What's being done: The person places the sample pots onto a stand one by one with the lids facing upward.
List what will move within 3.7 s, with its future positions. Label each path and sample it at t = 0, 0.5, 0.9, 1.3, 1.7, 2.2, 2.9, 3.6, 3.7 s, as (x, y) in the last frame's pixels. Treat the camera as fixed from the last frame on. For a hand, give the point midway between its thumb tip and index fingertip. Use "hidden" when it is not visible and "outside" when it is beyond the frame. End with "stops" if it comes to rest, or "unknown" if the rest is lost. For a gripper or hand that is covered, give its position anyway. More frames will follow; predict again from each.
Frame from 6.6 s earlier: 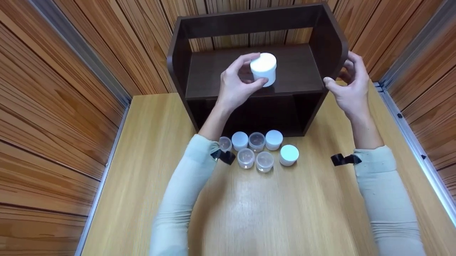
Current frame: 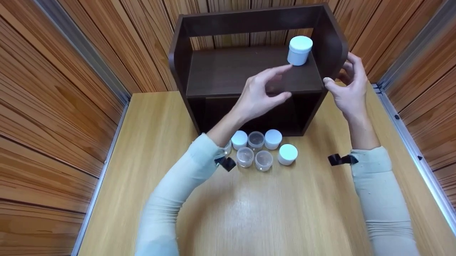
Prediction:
left hand: (293, 81) (284, 110) (271, 126) (257, 133) (247, 134) (243, 129) (244, 134) (245, 139) (245, 139)

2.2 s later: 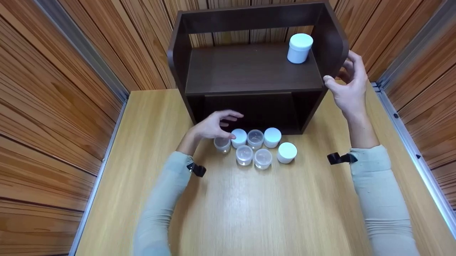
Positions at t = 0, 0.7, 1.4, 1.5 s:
left hand: (242, 128) (243, 132) (244, 137) (244, 137)

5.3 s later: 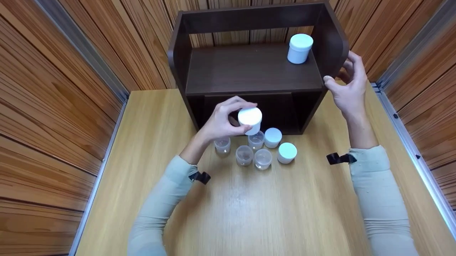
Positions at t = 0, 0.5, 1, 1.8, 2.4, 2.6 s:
white lidded sample pot: (250, 120) (257, 107) (262, 95) (272, 78) (284, 65) (287, 64)
left hand: (257, 117) (264, 105) (270, 92) (280, 73) (292, 60) (295, 58)

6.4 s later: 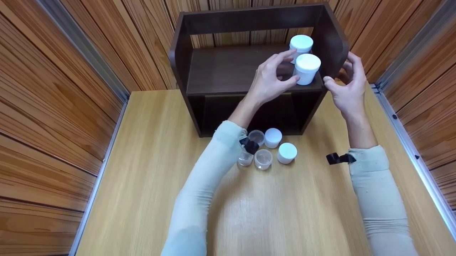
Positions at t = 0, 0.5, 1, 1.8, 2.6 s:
left hand: (301, 65) (298, 77) (296, 107) (293, 145) (296, 151)

